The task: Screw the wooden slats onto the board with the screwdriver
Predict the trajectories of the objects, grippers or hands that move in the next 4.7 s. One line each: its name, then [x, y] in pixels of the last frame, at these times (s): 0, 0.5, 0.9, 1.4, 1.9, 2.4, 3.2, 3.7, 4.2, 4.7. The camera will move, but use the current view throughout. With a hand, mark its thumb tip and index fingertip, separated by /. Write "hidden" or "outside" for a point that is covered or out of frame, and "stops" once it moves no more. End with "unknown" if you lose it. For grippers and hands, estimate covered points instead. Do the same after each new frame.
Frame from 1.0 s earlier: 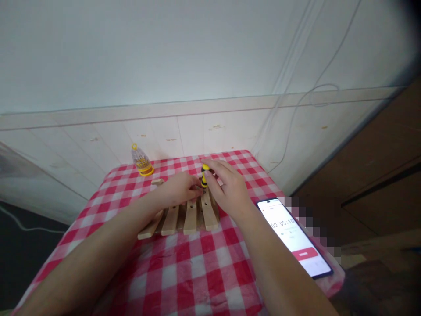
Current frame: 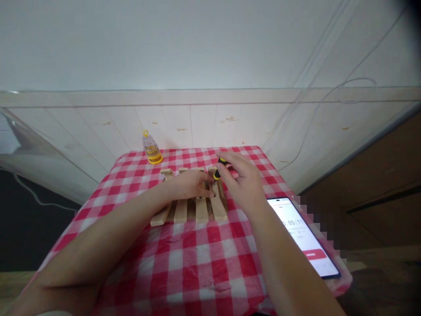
yellow and black screwdriver: [219, 170] [219, 169] [220, 169] [224, 169] [219, 169] [220, 167] [234, 177] [228, 183] [236, 178] [233, 168]
left hand: [213, 195]/[212, 188] [214, 195]/[212, 189] [215, 195]/[213, 188] [215, 194]/[210, 190] [213, 191]/[211, 189] [214, 186]/[214, 186] [207, 181]/[206, 186] [212, 213]/[208, 218] [212, 189]/[218, 186] [213, 186]/[214, 188]
right hand: [220, 165]/[212, 155] [222, 163]/[212, 155] [224, 165]/[212, 154] [218, 163]/[220, 159] [217, 166]/[213, 157] [215, 165]/[214, 150] [239, 154]/[238, 157] [213, 170]/[218, 173] [235, 161]/[235, 161] [237, 154]/[240, 153]

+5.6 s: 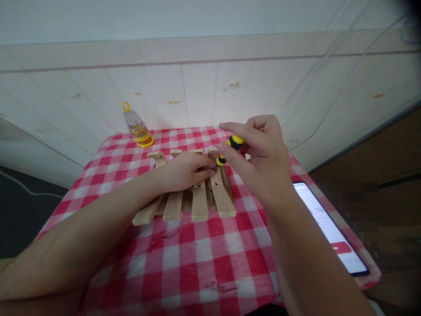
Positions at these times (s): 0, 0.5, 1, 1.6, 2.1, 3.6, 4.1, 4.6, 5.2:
yellow and black screwdriver: [228, 150] [227, 148] [223, 151] [222, 148] [217, 153] [222, 148] [222, 147] [223, 152] [220, 151]
left hand: [212, 171]/[215, 175] [213, 171]/[215, 176] [214, 170]/[215, 174] [213, 171]/[213, 175] [212, 171]/[213, 175] [214, 177]/[207, 180] [214, 177]/[209, 178] [214, 177]/[207, 177] [213, 178]/[206, 180]
right hand: [223, 145]/[218, 131] [235, 140]/[226, 127] [228, 145]/[209, 126] [229, 143]/[211, 119] [216, 150]/[201, 135] [216, 141]/[217, 130] [219, 143]/[214, 122] [214, 143]/[219, 141] [217, 135]/[215, 130]

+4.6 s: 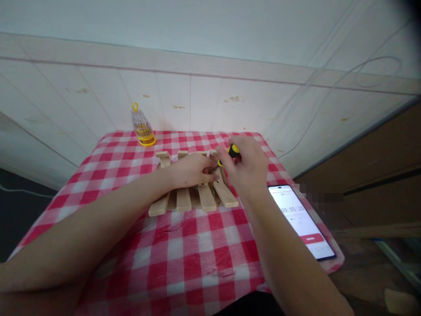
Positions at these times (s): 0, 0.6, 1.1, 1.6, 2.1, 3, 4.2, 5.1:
yellow and black screwdriver: [228, 155] [225, 154] [220, 152] [221, 150] [227, 155] [219, 150] [225, 156] [222, 154]
right hand: [221, 147]/[224, 146] [225, 141]/[221, 136] [214, 149]/[225, 156] [223, 143]/[220, 143] [225, 146]/[228, 153] [209, 144]/[230, 148] [216, 141]/[238, 149] [217, 153]/[221, 154]

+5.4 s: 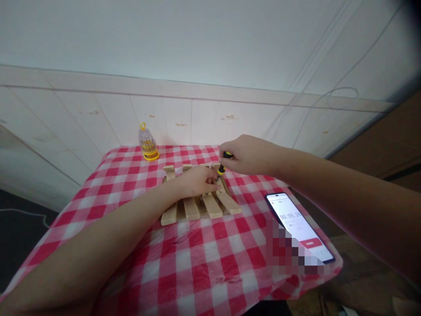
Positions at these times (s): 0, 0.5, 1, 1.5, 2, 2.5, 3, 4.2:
right hand: [224, 161]/[225, 162] [224, 163]/[217, 157] [228, 159]/[222, 157] [222, 159]/[223, 155] [221, 155]/[223, 156] [219, 156]/[229, 156] [217, 156]/[236, 163] [224, 161]/[238, 163]

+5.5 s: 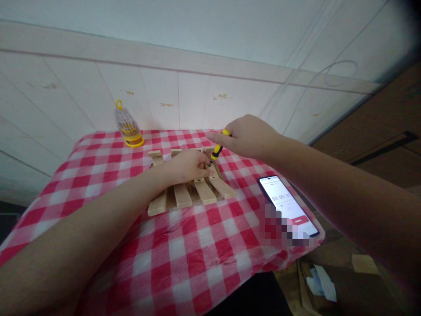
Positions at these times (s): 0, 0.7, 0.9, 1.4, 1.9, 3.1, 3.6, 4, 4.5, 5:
yellow and black screwdriver: [218, 147] [220, 149] [221, 150] [219, 148] [219, 150] [223, 151] [254, 127] [228, 155] [234, 153] [291, 168]
left hand: [212, 172]/[204, 175] [212, 172]/[205, 174] [213, 172]/[204, 176] [212, 172]/[204, 174] [212, 172]/[204, 174] [212, 172]/[207, 174] [212, 171]/[208, 174] [201, 176]/[211, 166] [173, 161]/[175, 163] outside/[5, 276]
right hand: [209, 135]/[227, 143] [219, 139]/[217, 143] [215, 142]/[227, 147] [223, 145]/[211, 142] [218, 143]/[213, 138] [226, 155]/[232, 154] [270, 120]/[265, 145] [233, 158]/[230, 164] [241, 159]/[235, 169] [300, 186]/[298, 172]

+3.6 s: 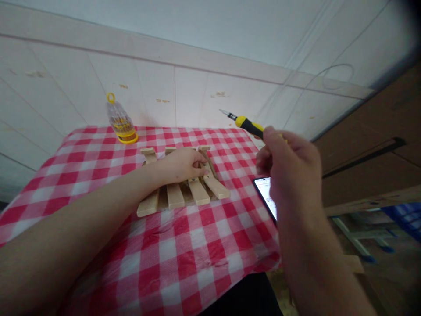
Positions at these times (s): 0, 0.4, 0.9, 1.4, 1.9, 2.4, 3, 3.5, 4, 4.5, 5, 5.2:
yellow and black screwdriver: [250, 126] [225, 155] [230, 153] [286, 170] [139, 174] [84, 214] [75, 223] [70, 225] [2, 300] hidden [252, 139] [256, 146]
small metal screw: hidden hidden hidden hidden hidden hidden hidden hidden hidden [11, 190] [220, 154] [208, 161]
left hand: [207, 171]/[203, 173] [194, 176]/[206, 166] [161, 160]/[165, 163] unknown
right hand: [267, 120]/[261, 146] [229, 158]/[226, 164] [237, 159]/[230, 169] [295, 189]/[294, 175] [146, 207]/[133, 199] [92, 232]/[93, 232] [90, 236]/[90, 236] [90, 234]/[89, 239] [51, 287]/[59, 297] unknown

